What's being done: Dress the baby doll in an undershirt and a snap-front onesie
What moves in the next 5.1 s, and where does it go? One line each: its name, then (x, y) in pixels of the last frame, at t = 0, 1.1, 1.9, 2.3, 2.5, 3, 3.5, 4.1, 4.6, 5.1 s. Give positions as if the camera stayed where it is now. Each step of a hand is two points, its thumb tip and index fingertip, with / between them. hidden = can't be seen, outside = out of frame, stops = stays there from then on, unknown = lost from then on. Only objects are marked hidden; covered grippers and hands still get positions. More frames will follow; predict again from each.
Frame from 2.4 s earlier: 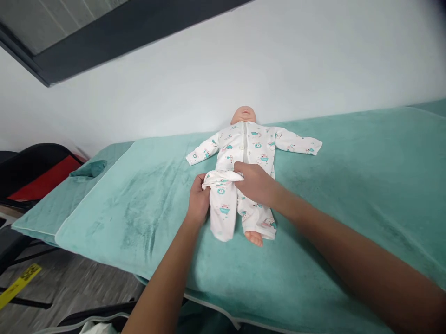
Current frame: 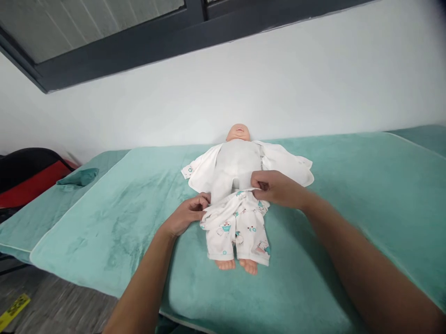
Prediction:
white printed baby pants: (236, 223) (236, 200) (238, 200) (236, 198) (237, 193) (236, 192) (236, 195) (237, 200) stops
baby doll: (236, 178) (231, 169) (233, 169) (233, 168) (233, 164) (231, 163) (233, 165) (233, 169) stops
left hand: (210, 213)/(205, 214) (225, 156)/(216, 161) (214, 164)/(215, 166) unknown
right hand: (257, 194)/(263, 192) (252, 154)/(252, 156) (254, 155)/(261, 165) (256, 167)/(256, 168) (256, 162)/(256, 165) (255, 158)/(265, 164) (254, 158)/(257, 156) (248, 152)/(249, 154) (235, 143)/(240, 145) (245, 151)/(246, 152)

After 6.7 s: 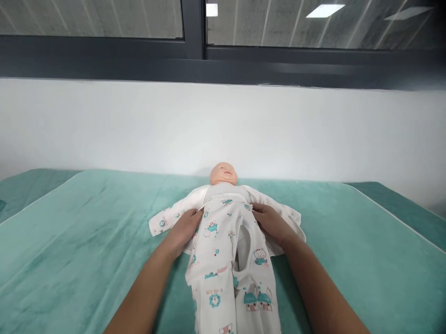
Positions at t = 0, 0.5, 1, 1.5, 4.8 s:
right hand: (247, 214)/(241, 211) (254, 205)/(255, 215) (250, 206)/(260, 214) (264, 202)/(258, 196) unknown

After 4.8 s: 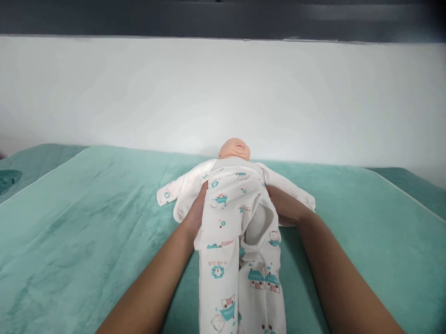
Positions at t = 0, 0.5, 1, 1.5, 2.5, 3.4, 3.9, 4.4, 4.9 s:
white printed baby pants: (237, 241) (240, 241) (243, 241) (241, 241) (236, 239) (241, 233) stops
left hand: (213, 179)/(225, 177) (212, 181)/(233, 188) (213, 182)/(230, 184) (215, 184)/(229, 185) (213, 173)/(217, 170) (233, 165)/(231, 164) (227, 160)/(225, 172) (211, 160)/(218, 164) unknown

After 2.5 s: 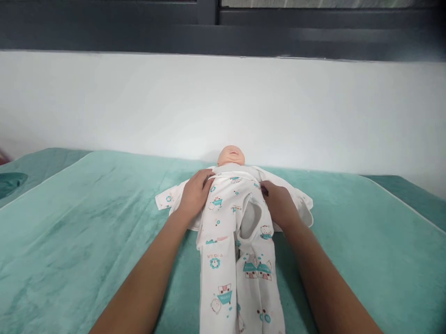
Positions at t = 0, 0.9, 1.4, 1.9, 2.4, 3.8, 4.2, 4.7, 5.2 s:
white printed baby pants: (233, 243) (239, 238) (241, 238) (239, 239) (240, 238) (235, 245) (238, 247) (236, 268) (236, 271)
left hand: (212, 178)/(216, 176) (231, 170)/(229, 170) (226, 165)/(223, 177) (211, 165)/(217, 170) unknown
right hand: (262, 193)/(258, 194) (255, 183)/(253, 186) (254, 172)/(255, 180) (263, 185)/(262, 187) (257, 176)/(256, 179) (237, 167)/(240, 173) (253, 174)/(250, 173) outside outside

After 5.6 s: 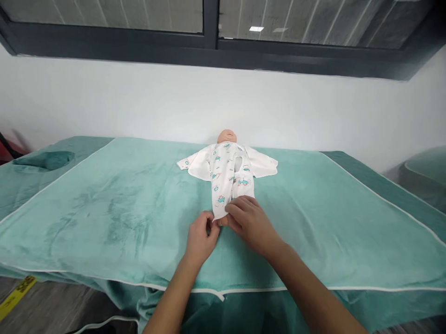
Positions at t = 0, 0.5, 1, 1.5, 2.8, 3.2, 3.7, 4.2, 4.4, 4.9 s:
white printed baby pants: (231, 180) (236, 185) (237, 181) (238, 182) (234, 181) (230, 173) (225, 169) (224, 171) (226, 172) (232, 172)
left hand: (216, 221)/(215, 224) (222, 225)/(224, 216) (243, 211)/(247, 210) (248, 215)/(249, 208) (237, 208)/(238, 212) (227, 165)/(223, 165) (213, 162)/(214, 165) (215, 163)/(214, 165) (212, 165)/(213, 163) (211, 156)/(214, 153)
right hand: (231, 215)/(229, 220) (261, 223)/(258, 210) (259, 213)/(252, 208) (258, 212)/(249, 205) (264, 226)/(270, 233) (235, 146)/(236, 144) (221, 146)/(227, 144) (220, 141)/(222, 142) (233, 141)/(233, 143) (245, 153)/(244, 154)

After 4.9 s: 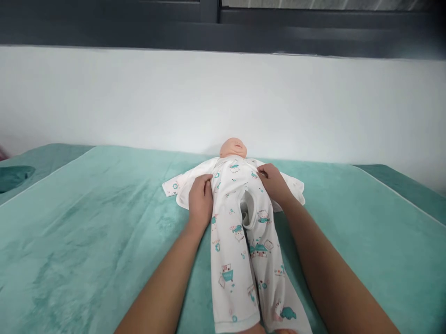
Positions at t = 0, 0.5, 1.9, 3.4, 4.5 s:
white printed baby pants: (242, 230) (241, 213) (249, 222) stops
left hand: (209, 182)/(214, 177) (216, 164)/(218, 165) (206, 174)/(204, 170) (227, 204)/(236, 196) (240, 192)/(244, 195)
right hand: (258, 174)/(256, 175) (261, 172)/(260, 175) (265, 170)/(266, 166) (253, 184)/(256, 188) (242, 173)/(233, 165)

